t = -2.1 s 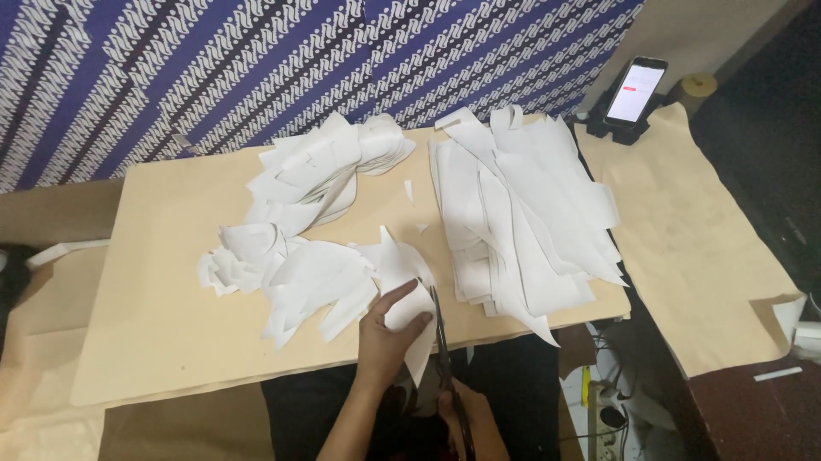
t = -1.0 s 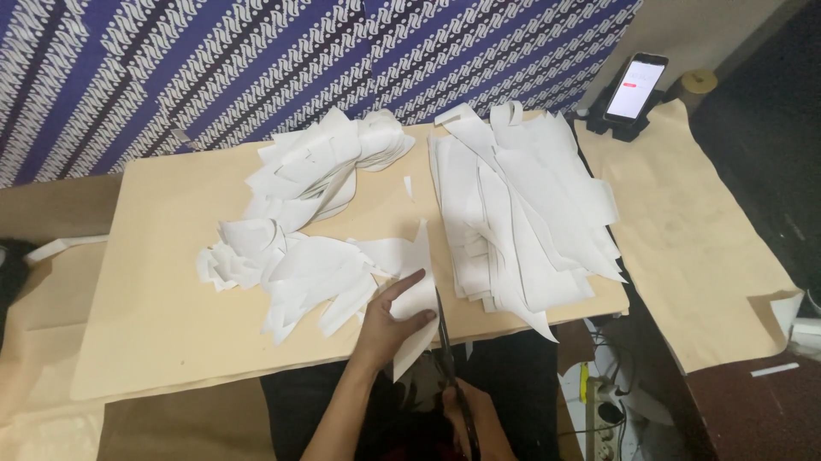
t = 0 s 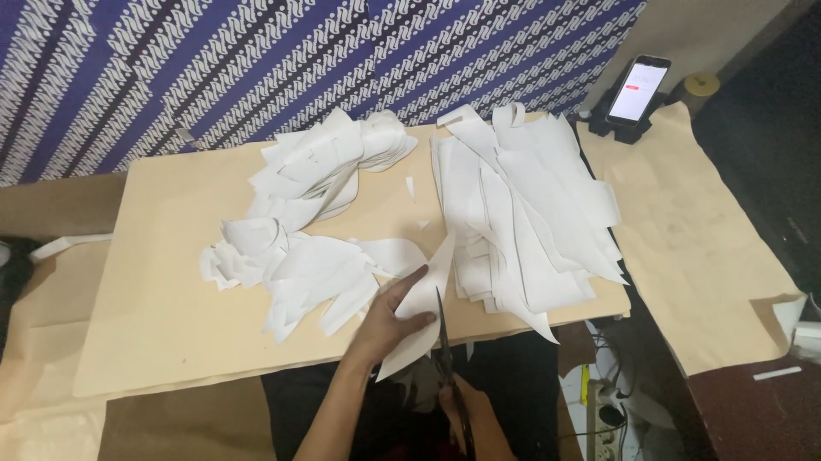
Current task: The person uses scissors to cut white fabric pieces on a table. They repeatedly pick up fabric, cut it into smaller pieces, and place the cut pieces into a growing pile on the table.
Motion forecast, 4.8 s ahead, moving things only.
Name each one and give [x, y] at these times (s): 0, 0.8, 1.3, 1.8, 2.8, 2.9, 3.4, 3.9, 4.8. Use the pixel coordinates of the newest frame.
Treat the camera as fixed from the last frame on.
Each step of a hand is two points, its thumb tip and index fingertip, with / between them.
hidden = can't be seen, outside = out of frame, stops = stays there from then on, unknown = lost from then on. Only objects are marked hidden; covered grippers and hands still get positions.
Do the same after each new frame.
black scissors: [445, 351] [445, 346] [445, 343] [443, 339] [463, 342] [462, 341] [456, 340] [460, 344] [468, 338]
curved white fabric piece: [418, 309] [418, 312] [418, 314] [412, 321] [323, 278] hidden hidden hidden hidden
stack of cut white fabric pieces: [313, 274] [313, 274] [313, 274] [313, 274] [313, 274] [318, 275] [333, 274] [335, 257] [291, 184]
left hand: [435, 314]/[427, 267] [435, 320]/[426, 268] [434, 319]/[426, 267] [431, 317]/[423, 270] [337, 276]/[346, 276] [313, 259]/[300, 256] [329, 275]/[300, 260] [323, 275]/[320, 257] [395, 264]/[411, 240]
right hand: [440, 409]/[457, 425] [443, 379]/[456, 407] [440, 370]/[438, 382] [444, 406]/[453, 421] [455, 360]/[453, 376] [455, 359]/[453, 374] [451, 351]/[449, 374] [451, 361]/[453, 385] [463, 356]/[456, 375]

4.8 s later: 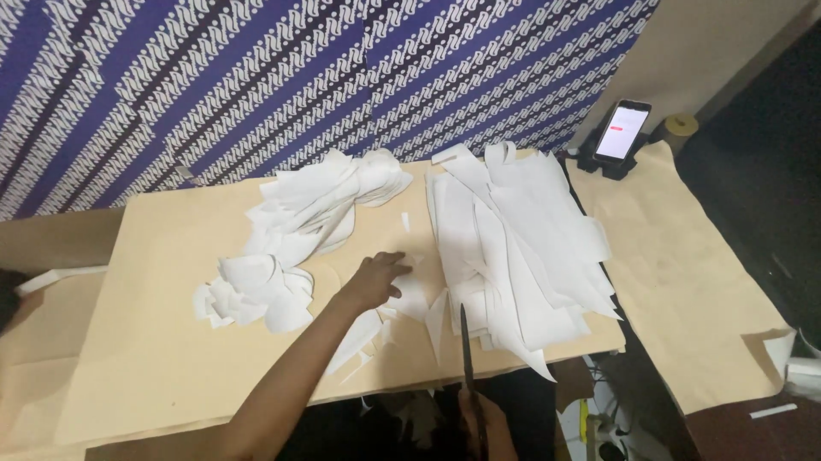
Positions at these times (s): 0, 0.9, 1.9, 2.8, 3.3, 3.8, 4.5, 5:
black scissors: [468, 369] [494, 363] [546, 234] [455, 308] [506, 332] [533, 355] [449, 384] [448, 378]
white fabric strip: hidden hidden [465, 287] [449, 283] [420, 309] [437, 332] [427, 291] [421, 302]
left hand: [394, 293]/[410, 270] [436, 296]/[416, 255] [416, 432]/[406, 392] [448, 319]/[455, 322] [433, 324]/[434, 308] [430, 340]/[395, 308] [428, 309]/[423, 286] [431, 327]/[426, 300]
right hand: [463, 387]/[456, 407] [487, 378]/[480, 403] [546, 253]/[555, 253] [444, 340]/[457, 335] [481, 344]/[478, 343] [463, 349]/[475, 339] [454, 418]/[448, 428] [444, 403]/[441, 389]

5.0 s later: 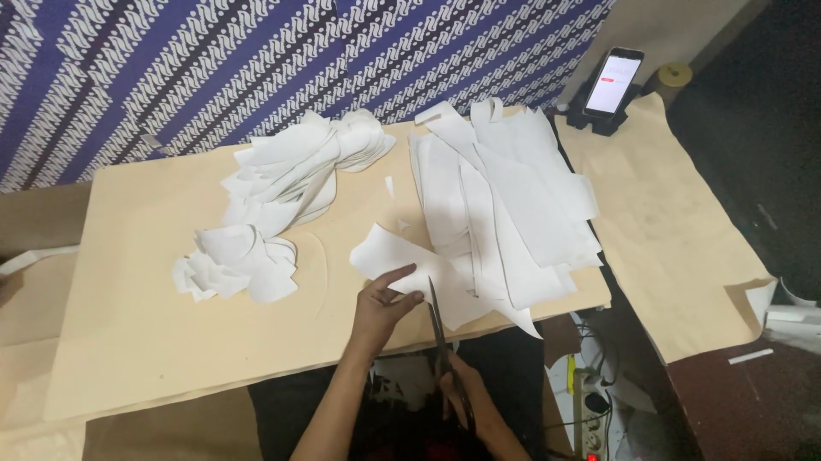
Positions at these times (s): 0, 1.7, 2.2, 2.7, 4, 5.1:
left hand: [421, 294]/[415, 267] [426, 305]/[421, 278] [427, 306]/[423, 279] [436, 312]/[427, 277] [432, 308]/[423, 276] [431, 295]/[419, 267]
right hand: [438, 367]/[434, 354] [451, 408]/[454, 419] [437, 375]/[435, 389] [439, 374]/[438, 378] [438, 359]/[438, 365] [438, 356]/[433, 365]

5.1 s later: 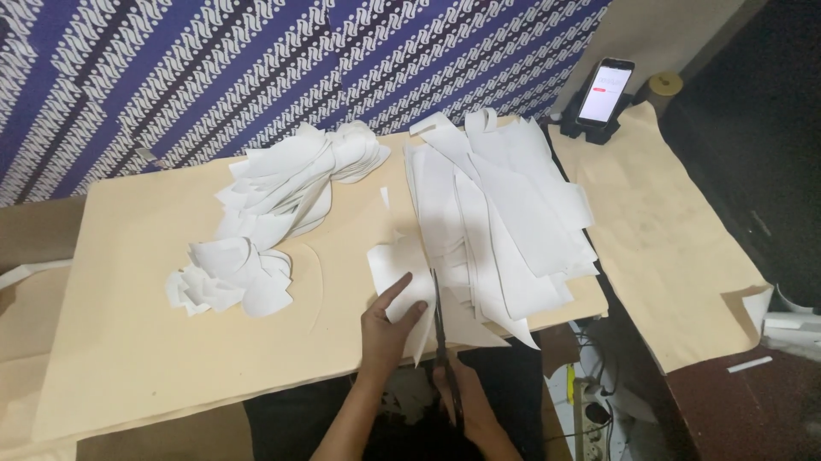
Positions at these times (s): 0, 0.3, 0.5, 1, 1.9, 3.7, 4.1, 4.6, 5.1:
black scissors: [441, 341] [441, 339] [442, 342] [439, 341] [439, 340] [441, 336] [482, 310] [468, 326] [444, 357]
white fabric strip: [402, 284] [401, 284] [404, 286] [407, 294] [407, 306] [410, 325] [401, 370] [398, 299] [371, 253]
left hand: [422, 303]/[410, 275] [420, 305]/[410, 276] [417, 302]/[408, 273] [417, 300]/[406, 271] [420, 299]/[412, 264] [428, 318]/[422, 274] [406, 343]/[422, 341] [409, 309]/[409, 288] [400, 290]/[392, 254]
right hand: [431, 364]/[428, 373] [439, 355]/[431, 373] [444, 362]/[436, 382] [432, 358]/[426, 367] [435, 367]/[428, 364] [435, 401]/[461, 407] [438, 346]/[455, 350] [433, 346]/[445, 340] [447, 384]/[444, 399]

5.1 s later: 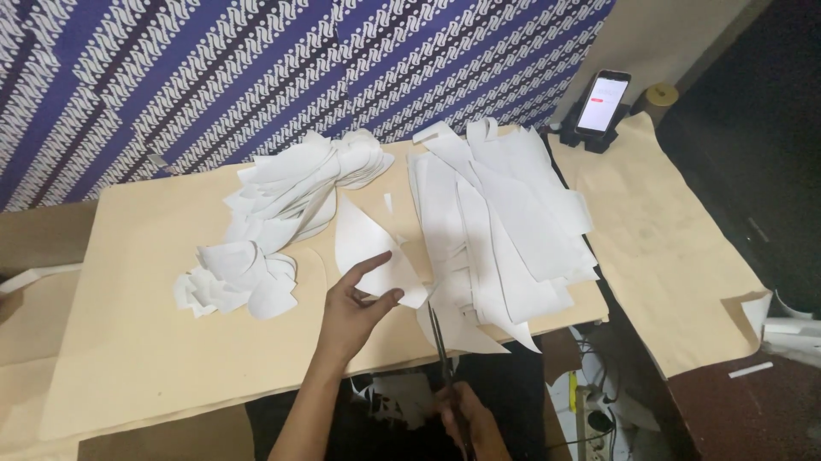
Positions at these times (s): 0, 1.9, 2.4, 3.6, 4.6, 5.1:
black scissors: [444, 362] [430, 361] [428, 360] [427, 357] [428, 356] [431, 346]
white fabric strip: [373, 256] [390, 281] [390, 295] [394, 313] [398, 329] [404, 339]
left hand: [401, 293]/[394, 258] [407, 300]/[400, 270] [407, 317]/[403, 285] [408, 315]/[403, 279] [412, 317]/[404, 278] [418, 328]/[412, 288]
right hand: [447, 389]/[444, 404] [424, 439]/[441, 434] [417, 405]/[427, 402] [414, 389]/[423, 393] [421, 394]/[430, 399] [418, 368]/[426, 371]

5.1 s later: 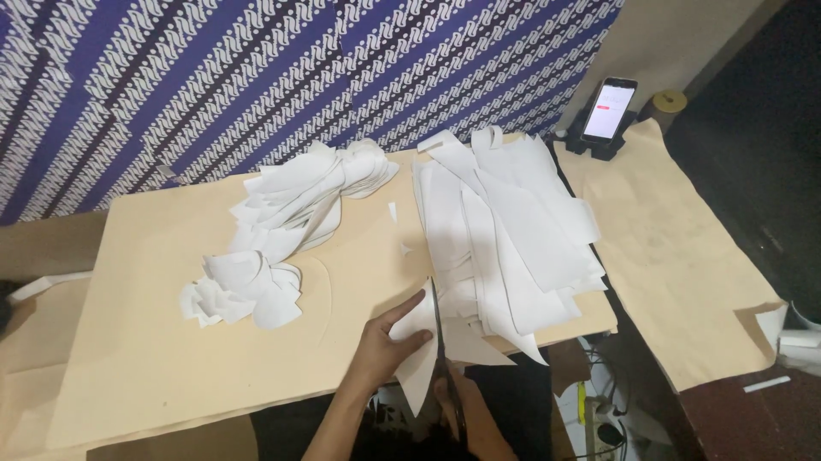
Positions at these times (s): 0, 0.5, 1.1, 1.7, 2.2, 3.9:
black scissors: [441, 351] [439, 350] [479, 349] [478, 341] [455, 314] [433, 364]
white fabric strip: [416, 343] [413, 340] [388, 271] [392, 267] [392, 267] hidden
pointed white fabric offcut: [471, 346] [471, 346] [471, 346] [387, 312] [391, 303] [400, 292]
left hand: [430, 332]/[424, 292] [426, 324]/[418, 287] [419, 319]/[418, 283] [347, 261]/[360, 272] [369, 293]/[372, 283] [417, 316]/[411, 284]
right hand: [429, 373]/[436, 376] [440, 427]/[451, 432] [468, 369]/[462, 369] [474, 367]/[479, 354] [452, 348]/[463, 329] [432, 416]/[445, 425]

